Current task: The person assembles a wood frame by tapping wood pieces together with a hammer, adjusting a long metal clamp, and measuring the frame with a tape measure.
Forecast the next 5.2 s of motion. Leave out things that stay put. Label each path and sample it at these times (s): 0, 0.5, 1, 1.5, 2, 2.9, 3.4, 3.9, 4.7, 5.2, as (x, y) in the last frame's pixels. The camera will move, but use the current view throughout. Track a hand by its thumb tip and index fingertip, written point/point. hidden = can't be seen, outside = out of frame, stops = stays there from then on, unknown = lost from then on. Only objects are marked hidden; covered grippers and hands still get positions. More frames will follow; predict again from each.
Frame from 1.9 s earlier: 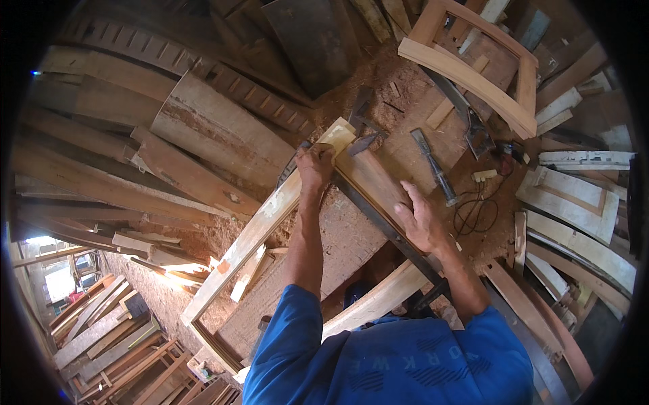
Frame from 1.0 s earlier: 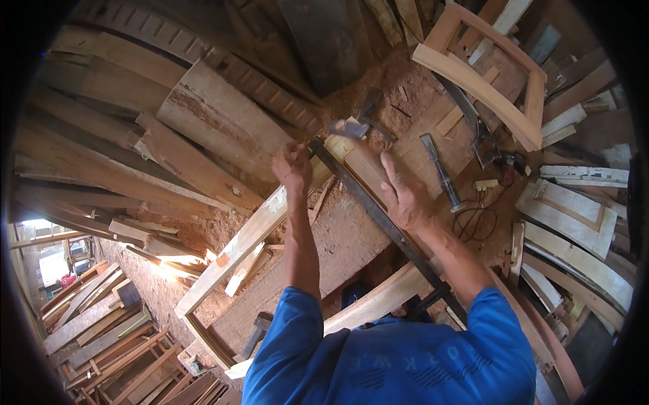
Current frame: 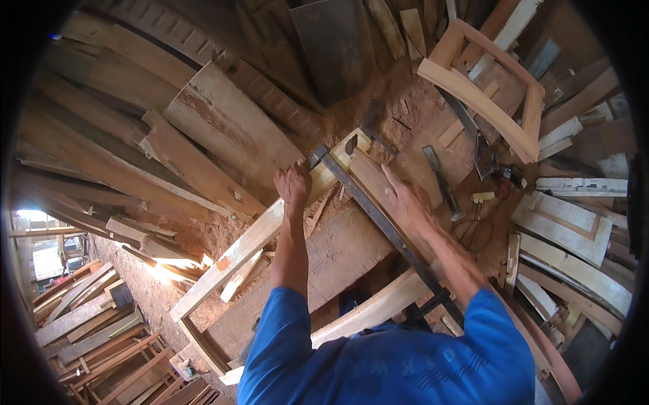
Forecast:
small wooden-handled hammer: (373, 167) (373, 166) (421, 185) (448, 252) (463, 271) (484, 275) (466, 285) (463, 284) (472, 300) (460, 275)
left hand: (303, 160)/(303, 165) (302, 162)/(302, 168) (289, 161)/(288, 158) (425, 269)/(428, 268) (436, 296)/(440, 293) (424, 253)/(422, 249) (424, 255)/(424, 251) (423, 257)/(422, 252) (379, 311)/(372, 279) (377, 309)/(373, 278)
right hand: (390, 195)/(387, 167) (387, 192)/(387, 166) (424, 217)/(428, 197) (427, 282)/(432, 276) (453, 299)/(456, 287) (478, 302)/(483, 277) (467, 303)/(475, 280) (461, 304)/(469, 280) (465, 301)/(469, 286) (459, 293)/(467, 286)

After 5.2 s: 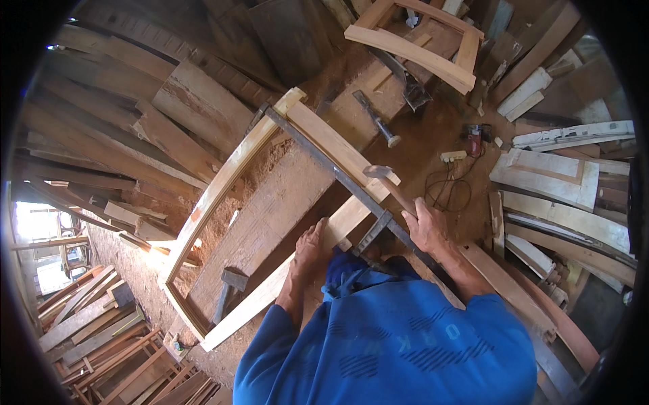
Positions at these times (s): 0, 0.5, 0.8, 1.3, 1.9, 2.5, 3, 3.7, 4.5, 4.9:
small wooden-handled hammer: (396, 192) (398, 191) (397, 120) (409, 189) stops
long metal bar clamp: (371, 205) (371, 205) (371, 205) (371, 205) (380, 210) (374, 208) (380, 212) (381, 213) (381, 215) (378, 208)
left hand: (333, 251)/(324, 218) (331, 251)/(324, 218) (332, 252)/(324, 218) (268, 165)/(247, 147) (259, 129)/(255, 125) (254, 129)/(249, 130) (259, 126)/(254, 132) (254, 127)/(248, 131) (262, 126)/(257, 124) (264, 124)/(252, 122)
right hand: (405, 216)/(414, 210) (407, 209)/(416, 202) (408, 145)/(413, 133) (390, 228)/(393, 225) (369, 273)/(381, 270) (368, 274)/(378, 271) (368, 277)/(378, 270) (371, 275)/(374, 275) (372, 272)/(372, 269) (375, 261)/(379, 262)

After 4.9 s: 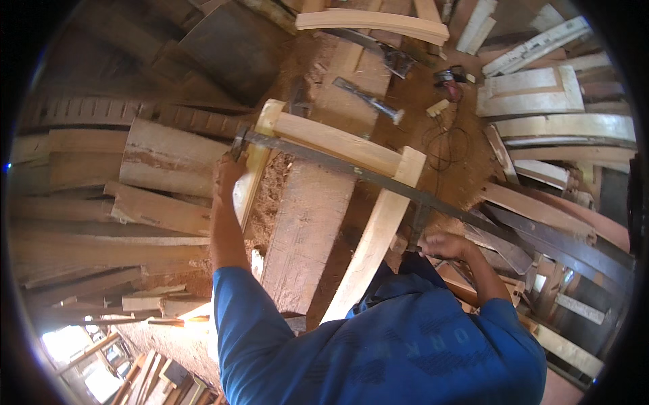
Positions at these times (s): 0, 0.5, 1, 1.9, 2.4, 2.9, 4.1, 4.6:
long metal bar clamp: (401, 188) (418, 204) (529, 232) (533, 234) (526, 253) (511, 243) hidden hidden
large pale wooden frame: (299, 235) (299, 235) (299, 235) (299, 235) (299, 235) (299, 235) (292, 286) (285, 278)
left hand: (245, 155)/(230, 158) (239, 173)/(227, 182) (369, 228)/(352, 219) (404, 221)/(394, 193) (351, 220)/(330, 191) (356, 224)/(330, 199) (399, 198)/(378, 178) (369, 264)/(344, 281)
right hand: (424, 242)/(426, 241) (466, 214)/(452, 212) (605, 268)/(603, 249) (557, 236)/(549, 230) (530, 242)/(522, 239) (535, 253)/(530, 254) (383, 134)/(377, 121) (357, 157)/(337, 120)

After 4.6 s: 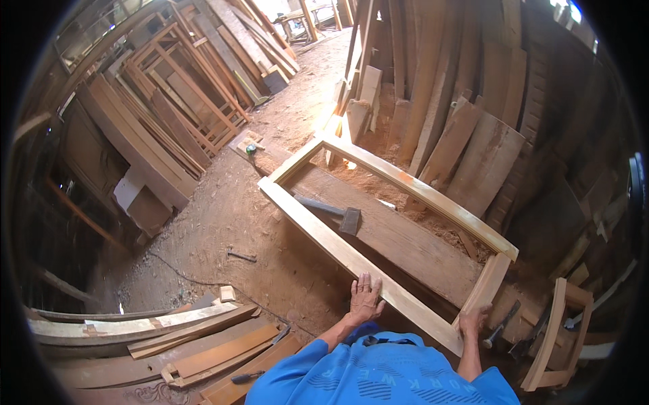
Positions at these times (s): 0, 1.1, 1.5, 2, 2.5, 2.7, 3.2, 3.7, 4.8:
large pale wooden frame: (390, 231) (371, 223) (400, 248) stops
dark heavy mallet: (333, 213) (337, 214) (356, 219) stops
green tape measure: (250, 150) (250, 150) (250, 150) (250, 150) (256, 153) (257, 151) (287, 172) (327, 215) (376, 210)
left hand: (383, 302)/(378, 278) (352, 262)/(363, 250) (349, 264)/(361, 249) (269, 179)/(261, 170) (261, 160)/(254, 149) (262, 159)/(255, 151) (292, 194)/(298, 172) (330, 218)/(326, 221) (308, 224)/(284, 219)
right hand: (464, 314)/(494, 304) (352, 229)/(357, 216) (375, 231)/(380, 223) (341, 230)/(345, 231) (306, 202)/(314, 204) (301, 194)/(311, 196) (299, 175)/(298, 181) (322, 216)/(332, 212) (375, 216)/(378, 212)

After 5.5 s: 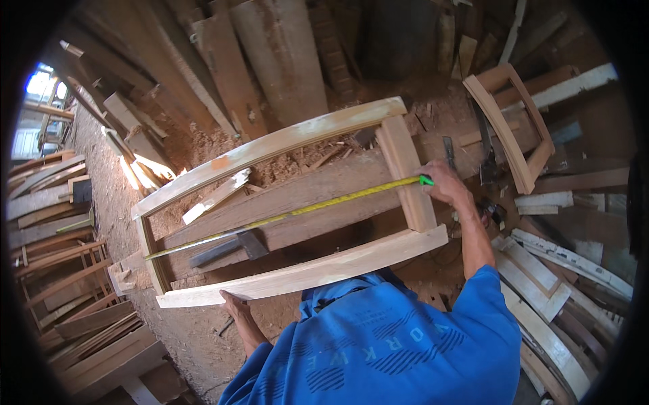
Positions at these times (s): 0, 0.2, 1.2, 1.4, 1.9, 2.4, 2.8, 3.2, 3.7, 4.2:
green tape measure: (427, 180) (437, 174) (438, 170) (438, 169) (427, 203) (395, 255) (398, 272) (406, 308) (424, 309) (421, 306)
left hand: (219, 288)/(223, 290) (223, 290)/(231, 289) (238, 291)/(228, 286) (237, 295)/(225, 290) (208, 280)/(212, 286) (279, 206)/(287, 207) (355, 201)/(358, 205) (374, 182)/(371, 190) (375, 177)/(374, 173) (329, 125)/(331, 100)
right hand: (426, 190)/(419, 173) (435, 184)/(428, 167) (434, 181)/(427, 163) (434, 180)/(426, 163) (423, 215)/(407, 202) (388, 265)/(378, 250) (392, 271)/(395, 259) (401, 308)/(407, 296) (417, 308)/(426, 298) (412, 307)/(421, 295)

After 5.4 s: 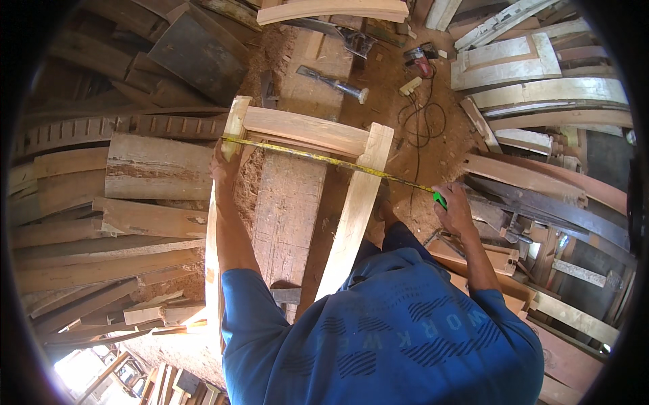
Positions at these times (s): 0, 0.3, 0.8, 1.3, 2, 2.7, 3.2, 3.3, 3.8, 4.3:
large pale wooden frame: (281, 225) (281, 225) (281, 225) (281, 225) (281, 225) (281, 225) (281, 225) (281, 225) (275, 228) (294, 221)
green tape measure: (440, 200) (441, 200) (415, 217) (391, 254) (387, 301) (386, 302) (380, 312) (374, 318) (360, 344) (340, 375)
left hand: (237, 152)/(219, 137) (243, 155)/(222, 143) (368, 250)/(346, 225) (343, 286)/(318, 277) (334, 310)/(312, 298) (334, 309)/(313, 295) (280, 346)/(259, 352) (277, 367)/(262, 376) (289, 371)/(289, 371) (294, 369)/(291, 362)
right hand: (438, 206)/(436, 189) (440, 205)/(438, 189) (412, 219)/(406, 205) (387, 260)/(384, 248) (384, 306)/(382, 293) (383, 306)/(384, 293) (373, 314)/(371, 304) (366, 319)/(364, 310) (357, 347)/(352, 339) (339, 378)/(337, 370)

